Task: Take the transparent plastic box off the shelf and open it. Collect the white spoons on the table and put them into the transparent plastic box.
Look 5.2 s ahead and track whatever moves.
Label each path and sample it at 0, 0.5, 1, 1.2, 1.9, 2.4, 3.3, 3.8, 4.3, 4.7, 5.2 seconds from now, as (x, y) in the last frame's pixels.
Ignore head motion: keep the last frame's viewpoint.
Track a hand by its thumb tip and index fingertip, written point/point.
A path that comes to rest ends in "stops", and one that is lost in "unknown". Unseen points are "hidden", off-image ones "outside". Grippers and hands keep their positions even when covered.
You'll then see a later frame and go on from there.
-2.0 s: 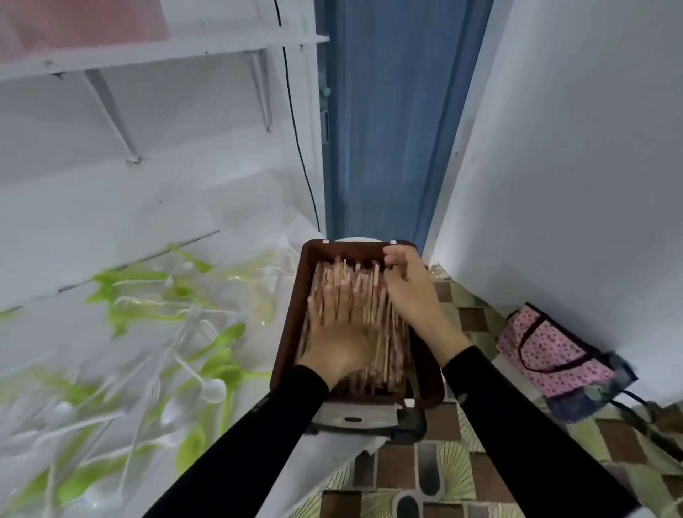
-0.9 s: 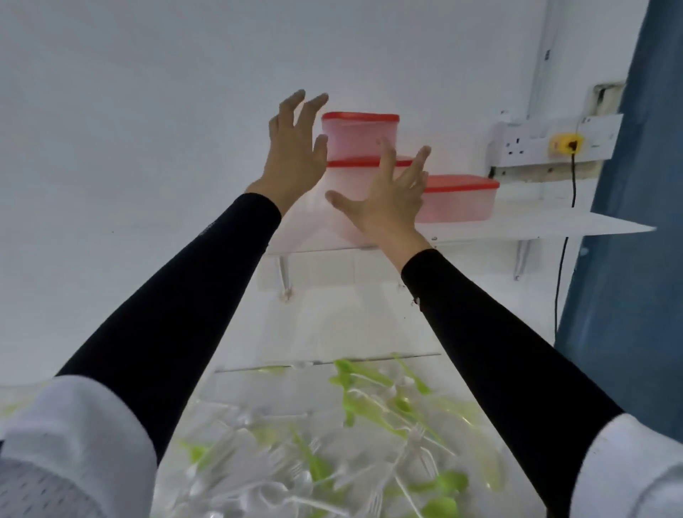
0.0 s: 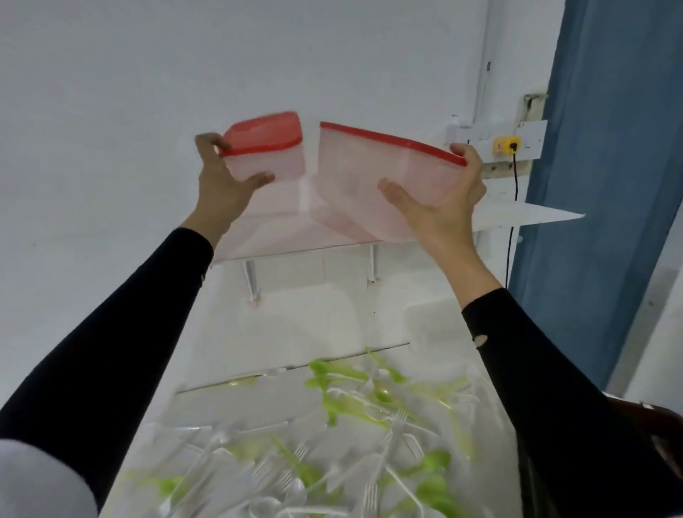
large transparent plastic box: (379, 184) (393, 249) (369, 380) (372, 429) outside outside outside outside stops
large red lid: (393, 142) (380, 181) (362, 308) (168, 366) outside outside outside outside stops
small red-lidded container: (264, 147) (271, 185) (277, 218) stops
left hand: (273, 173)/(225, 148) (363, 219)/(341, 158) (304, 373)/(305, 342) (12, 379)/(56, 368) outside outside outside outside outside outside outside
right hand: (377, 188)/(444, 144) (368, 276)/(460, 183) (389, 498)/(456, 329) outside/(445, 389) outside outside outside outside outside outside (338, 437)/(329, 436)

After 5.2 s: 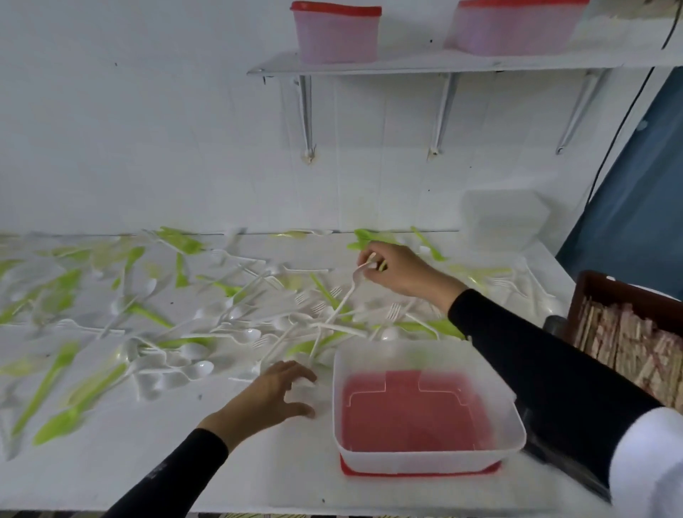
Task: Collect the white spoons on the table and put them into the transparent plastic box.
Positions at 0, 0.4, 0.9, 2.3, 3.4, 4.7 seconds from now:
bunch of white plastic spoons: (271, 335) (292, 322) (355, 237) (486, 248) (421, 251) (368, 257)
white plastic spoon: (354, 283) (411, 268) (428, 253) (544, 295) (460, 267) hidden
left hand: (318, 419)/(321, 384) (297, 321)/(297, 319) (366, 228)/(360, 234) (504, 256)/(487, 254) (439, 258)/(426, 258) (384, 214)/(395, 210)
right hand: (367, 270)/(359, 268) (413, 251)/(409, 261) (432, 239)/(437, 236) (547, 283)/(552, 282) (454, 265)/(461, 271) (382, 231)/(399, 219)

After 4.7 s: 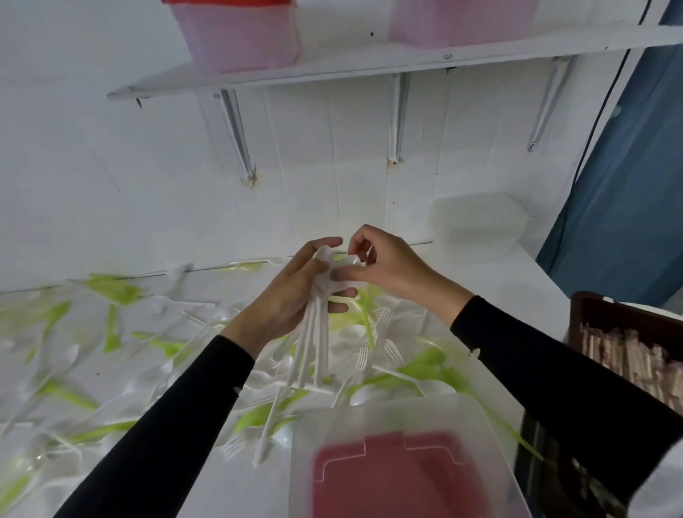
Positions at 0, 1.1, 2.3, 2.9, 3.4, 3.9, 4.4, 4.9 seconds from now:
bunch of white plastic spoons: (318, 310) (329, 358) (271, 404) (178, 378) (178, 373) (264, 378) (292, 344) (336, 331)
few white plastic spoons: hidden (418, 272) (388, 291) (281, 332) (288, 326) (341, 301) (359, 321) (376, 302)
left hand: (332, 255)/(347, 246) (359, 354)/(354, 347) (279, 430)/(283, 402) (180, 314)/(182, 313) (184, 309)/(177, 318) (278, 393)/(271, 374) (313, 283)/(311, 273) (344, 276)/(343, 263)
right hand: (333, 275)/(353, 257) (421, 258)/(427, 258) (360, 255)/(359, 260) (270, 346)/(282, 344) (283, 345)/(292, 333) (313, 306)/(321, 307) (327, 307)/(325, 327) (343, 299)/(357, 318)

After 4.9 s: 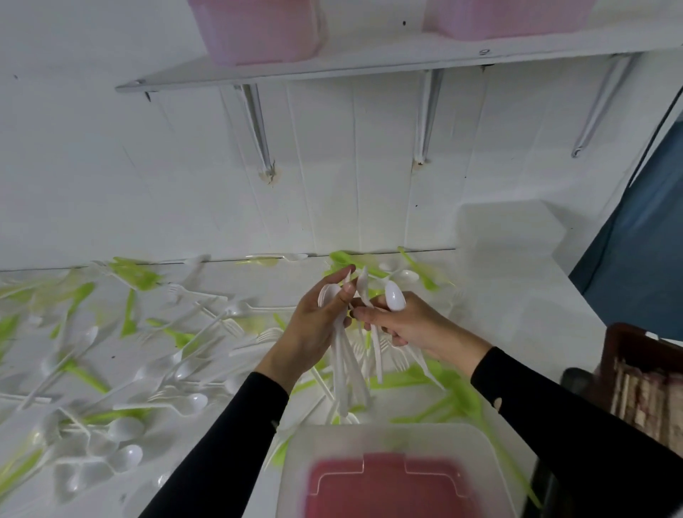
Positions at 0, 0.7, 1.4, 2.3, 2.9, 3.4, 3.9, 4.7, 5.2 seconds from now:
bunch of white plastic spoons: (341, 342) (350, 344) (358, 342) (366, 329) (328, 364) (321, 387) (345, 484) (382, 470) (382, 470)
few white plastic spoons: (386, 315) (382, 320) (408, 321) hidden hidden hidden hidden hidden hidden
left hand: (354, 285)/(355, 270) (375, 299)/(357, 295) (371, 294)/(369, 282) (369, 273)/(367, 262) (331, 320)/(305, 295) (311, 359)/(292, 336) (305, 417)/(328, 421) (317, 356)/(323, 351) (359, 338)/(350, 331)
right hand: (351, 309)/(365, 329) (349, 333)/(358, 339) (366, 296)/(382, 301) (353, 286)/(357, 276) (318, 389)/(321, 355) (335, 427)/(326, 394) (380, 487)/(371, 482) (371, 411)/(397, 417) (411, 296)/(412, 306)

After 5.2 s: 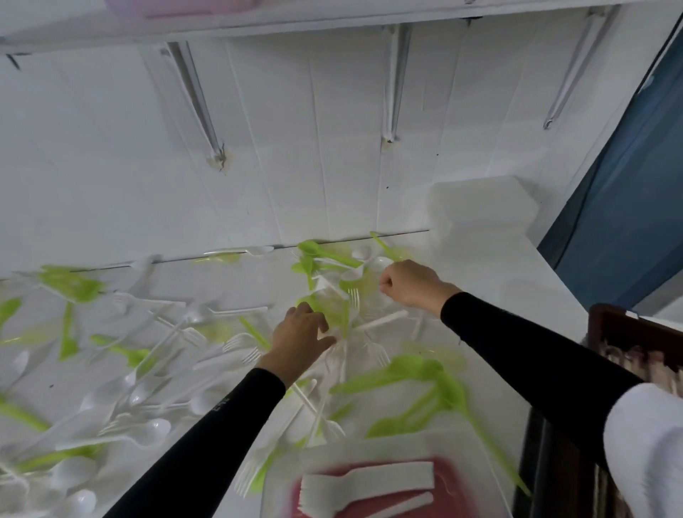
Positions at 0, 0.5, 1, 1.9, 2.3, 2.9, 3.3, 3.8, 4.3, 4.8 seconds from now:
bunch of white plastic spoons: hidden (293, 277) (338, 298) (266, 268) (256, 249) (259, 271) (271, 254) (329, 307) (308, 283) (285, 256)
few white plastic spoons: hidden hidden (409, 276) (339, 226) (334, 250) (385, 253) (357, 253) (399, 266) (398, 252) (397, 237)
left hand: (336, 336)/(325, 329) (279, 258)/(286, 257) (342, 284)/(334, 271) (260, 235)/(269, 238) (257, 248)/(258, 246) (273, 273)/(261, 269) (279, 259)/(276, 251) (325, 301)/(297, 303) (319, 304)/(297, 299) (285, 252)/(287, 241)
right hand: (388, 286)/(390, 297) (386, 319)/(390, 311) (382, 258)/(396, 268) (339, 225)/(332, 213) (324, 279)/(325, 267) (365, 236)/(371, 249) (345, 258)/(357, 257) (368, 241)/(375, 243) (342, 270)/(347, 260) (366, 225)/(376, 229)

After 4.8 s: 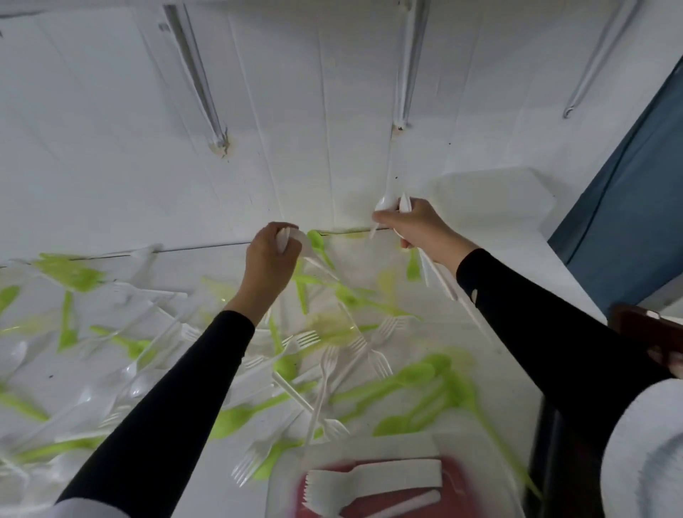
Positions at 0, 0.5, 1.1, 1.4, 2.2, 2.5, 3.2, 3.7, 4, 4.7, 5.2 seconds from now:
bunch of white plastic spoons: (290, 248) (296, 281) (82, 452) outside outside outside (66, 443) (46, 460) (75, 460) outside outside
few white plastic spoons: (408, 230) (348, 252) (165, 384) (63, 426) hidden hidden hidden hidden hidden hidden hidden
few white plastic spoons: hidden hidden hidden hidden outside outside outside outside outside (108, 439) outside
left hand: (290, 244)/(292, 232) (290, 203)/(304, 209) (21, 348)/(58, 337) outside outside outside (58, 475)/(86, 435) (37, 479)/(72, 443) (71, 484)/(93, 445) outside outside
right hand: (375, 217)/(386, 220) (289, 239)/(314, 249) (89, 343)/(96, 345) outside outside outside/(101, 508) (56, 514)/(89, 505) (57, 426)/(72, 416) (64, 377)/(72, 362) (153, 416)/(170, 409) (54, 399)/(61, 389)

